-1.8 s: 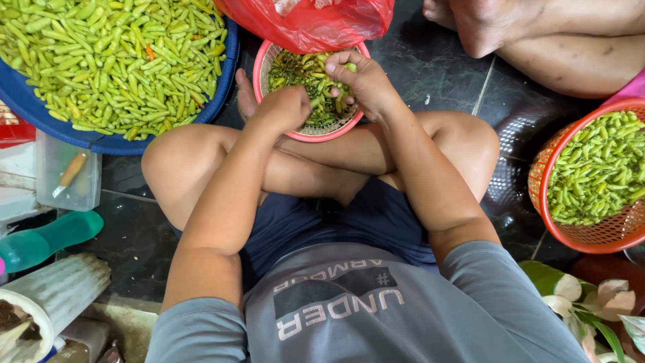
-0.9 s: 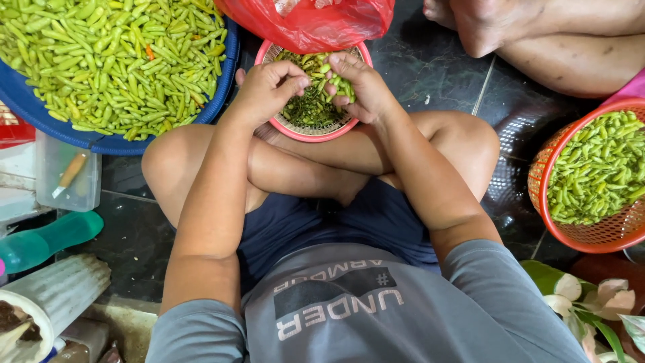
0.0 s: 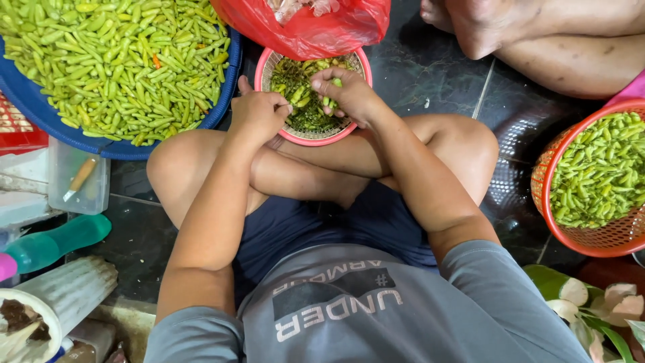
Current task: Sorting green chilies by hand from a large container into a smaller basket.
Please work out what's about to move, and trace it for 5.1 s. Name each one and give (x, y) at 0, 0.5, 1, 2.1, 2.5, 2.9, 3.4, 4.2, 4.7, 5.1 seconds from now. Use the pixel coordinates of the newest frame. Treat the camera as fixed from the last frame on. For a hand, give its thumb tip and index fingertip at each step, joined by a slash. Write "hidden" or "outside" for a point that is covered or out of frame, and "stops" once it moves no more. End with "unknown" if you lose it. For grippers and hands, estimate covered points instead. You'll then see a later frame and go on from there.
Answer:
handful of green chilies: (331, 96) (327, 102) (323, 93) (323, 94) (323, 96) (323, 97) (323, 97) (214, 67) hidden hidden
left hand: (286, 109)/(286, 112) (288, 103)/(290, 100) (293, 98)/(299, 102) (299, 99)/(297, 104) (301, 97)/(302, 102) (301, 97)/(302, 102) (300, 96)/(302, 101) (316, 126)/(316, 119) (298, 110)/(299, 108) (264, 86)/(258, 78)
right hand: (315, 82)/(315, 81) (316, 79)/(311, 82) (316, 80)/(314, 84) (312, 85)/(313, 81) (314, 86)/(314, 83) (317, 84)/(315, 83) (318, 81)/(316, 84) (197, 42)/(192, 49) (197, 9)/(192, 8) (344, 82)/(351, 65)

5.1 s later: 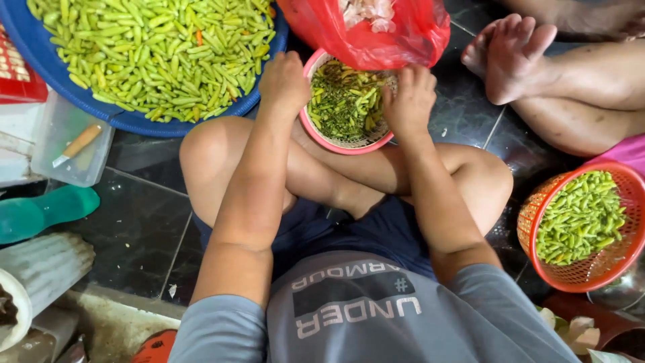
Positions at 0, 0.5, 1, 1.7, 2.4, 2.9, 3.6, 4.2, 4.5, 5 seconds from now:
small pink basket: (349, 99) (362, 89) (359, 103) (373, 103) (346, 95) (351, 90) stops
left hand: (302, 80)/(297, 71) (299, 97)/(295, 85) (302, 97)/(296, 86) (317, 95)/(315, 72) (302, 86)/(298, 63) (353, 92)/(349, 91) (354, 78)/(355, 80) (361, 103)/(361, 104) (353, 104)/(352, 102) (348, 103)/(351, 103)
right hand: (382, 91)/(393, 76) (410, 100)/(421, 79) (410, 101)/(419, 80) (422, 105)/(433, 84) (367, 102)/(369, 93) (356, 102)/(359, 94) (368, 86)/(372, 78) (383, 87)/(379, 78) (363, 105)/(366, 94) (357, 112)/(360, 99)

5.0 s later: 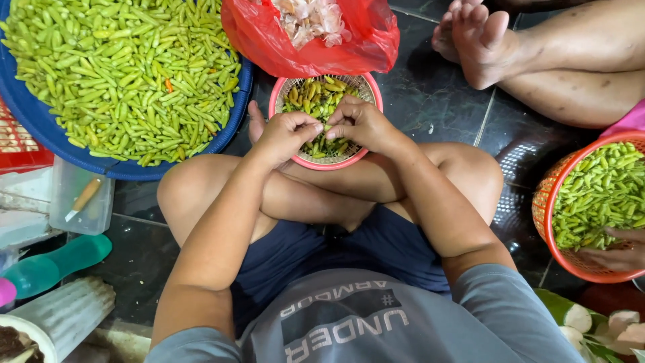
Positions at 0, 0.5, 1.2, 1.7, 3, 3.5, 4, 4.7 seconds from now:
handful of green chilies: hidden hidden hidden (341, 117) (341, 96) (338, 108) stops
left hand: (316, 131)/(320, 131) (302, 115)/(305, 114) (318, 118)/(318, 120) (322, 116)/(322, 122) (322, 113)/(320, 116) (322, 110)/(322, 113) (310, 108)/(313, 105) (300, 109)/(302, 114)
right hand: (326, 139)/(329, 125) (342, 100)/(338, 100) (332, 108)/(329, 107) (333, 101)/(330, 100) (330, 97)/(337, 101) (330, 99)/(328, 99) (336, 92)/(330, 92) (329, 100)/(328, 101)

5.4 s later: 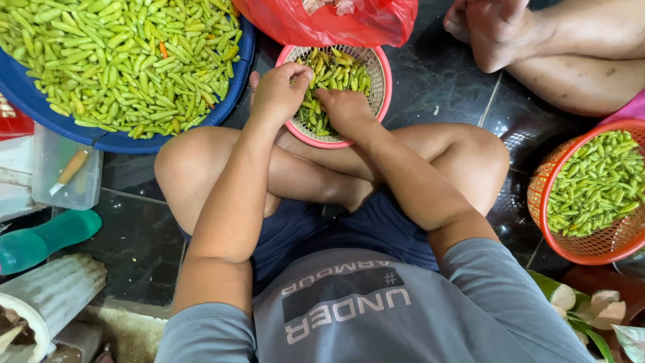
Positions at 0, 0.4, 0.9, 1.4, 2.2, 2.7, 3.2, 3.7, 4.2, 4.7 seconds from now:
handful of green chilies: (339, 90) (338, 94) (355, 79) (359, 76) (345, 91) (345, 89) (342, 88) (351, 82) (350, 88) (346, 83)
left hand: (307, 77)/(309, 77) (314, 97)/(315, 96) (325, 83)/(313, 96) (309, 103)/(309, 101) (297, 75)/(296, 71) (300, 98)/(295, 100) (314, 93)/(314, 94) (305, 97)/(309, 84) (315, 115)/(311, 114) (323, 71)/(321, 81)
right hand: (324, 105)/(322, 97) (329, 107)/(333, 98) (347, 70)/(346, 65) (362, 79)/(347, 57) (345, 54)/(332, 78) (334, 72)/(334, 75) (325, 84)/(325, 84) (348, 61)/(343, 61) (345, 72)/(342, 65) (326, 87)/(332, 80)

